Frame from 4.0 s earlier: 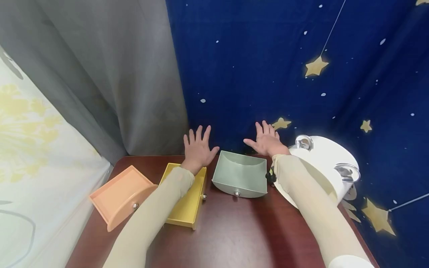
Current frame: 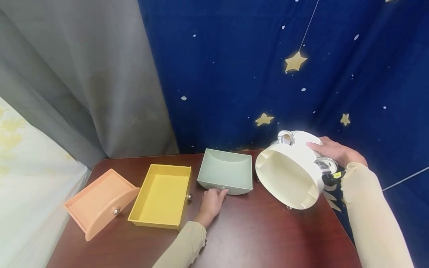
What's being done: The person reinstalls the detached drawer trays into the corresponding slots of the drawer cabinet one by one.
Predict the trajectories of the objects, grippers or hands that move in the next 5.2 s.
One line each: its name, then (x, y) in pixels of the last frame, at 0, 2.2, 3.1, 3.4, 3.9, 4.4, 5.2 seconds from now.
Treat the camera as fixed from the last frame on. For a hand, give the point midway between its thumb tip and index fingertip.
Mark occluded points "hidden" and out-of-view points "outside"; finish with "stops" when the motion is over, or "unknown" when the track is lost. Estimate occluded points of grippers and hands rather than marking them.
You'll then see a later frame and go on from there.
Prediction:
green drawer tray: (226, 172) (229, 177) (240, 184) (243, 186) stops
white round drawer cabinet: (295, 169) (292, 166) (290, 165) (286, 164) (284, 164) stops
right hand: (310, 142) (308, 140) (306, 141) (303, 141) (302, 140) stops

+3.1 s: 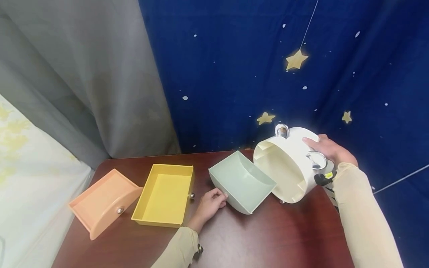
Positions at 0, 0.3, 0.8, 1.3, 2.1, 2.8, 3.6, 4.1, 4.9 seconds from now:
green drawer tray: (242, 182) (244, 184) (248, 187) (249, 187) (247, 187) (249, 188) (252, 187) (253, 187) (255, 185)
left hand: (223, 197) (224, 199) (226, 200) (226, 199) (222, 198) (223, 198) (228, 197) (229, 196) (232, 193)

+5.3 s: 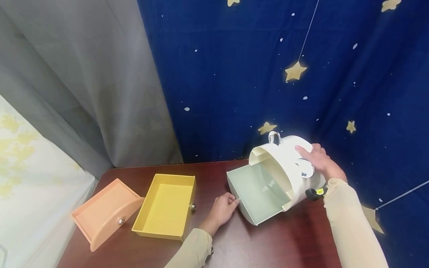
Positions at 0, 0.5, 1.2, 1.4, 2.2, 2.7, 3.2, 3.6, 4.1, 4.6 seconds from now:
green drawer tray: (257, 193) (258, 192) (259, 190) (259, 190) (259, 187) (260, 186) (261, 185) stops
left hand: (233, 202) (235, 202) (237, 200) (238, 200) (240, 199) (240, 200) (244, 199) (246, 198) (248, 196) (249, 196)

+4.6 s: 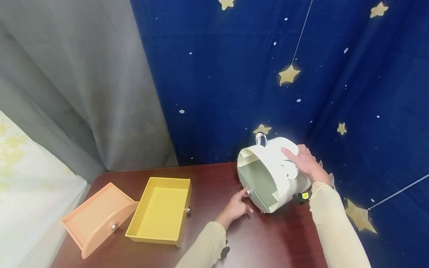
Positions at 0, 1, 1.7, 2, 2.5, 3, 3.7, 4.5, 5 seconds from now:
yellow drawer tray: (160, 211) (160, 211) (160, 211) (160, 211) (160, 211) (162, 210) (173, 211) (176, 210) (176, 208)
left hand: (244, 198) (212, 195) (140, 216) (120, 228) (124, 231) (128, 229) (134, 221) (141, 220) (146, 225)

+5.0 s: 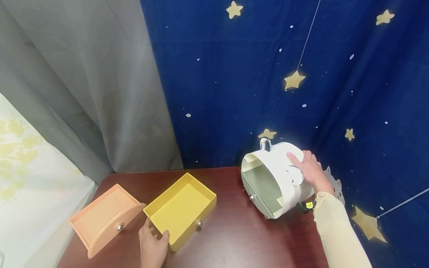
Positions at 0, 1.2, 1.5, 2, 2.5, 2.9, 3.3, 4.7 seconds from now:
left hand: (151, 226) (151, 220) (150, 217) (147, 209) (149, 214) (154, 228) (176, 230) (179, 227)

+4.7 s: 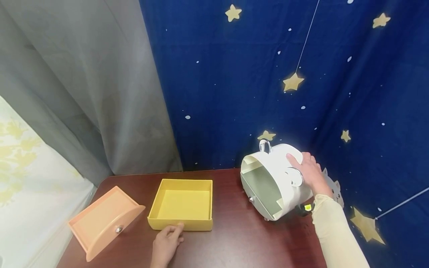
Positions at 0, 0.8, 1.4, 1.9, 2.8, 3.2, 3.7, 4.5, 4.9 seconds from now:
yellow drawer tray: (182, 205) (181, 205) (189, 205) (196, 203) (217, 195) (232, 198) (239, 200) (241, 202) (242, 202)
left hand: (178, 229) (173, 227) (177, 225) (179, 221) (194, 210) (205, 210) (211, 210) stops

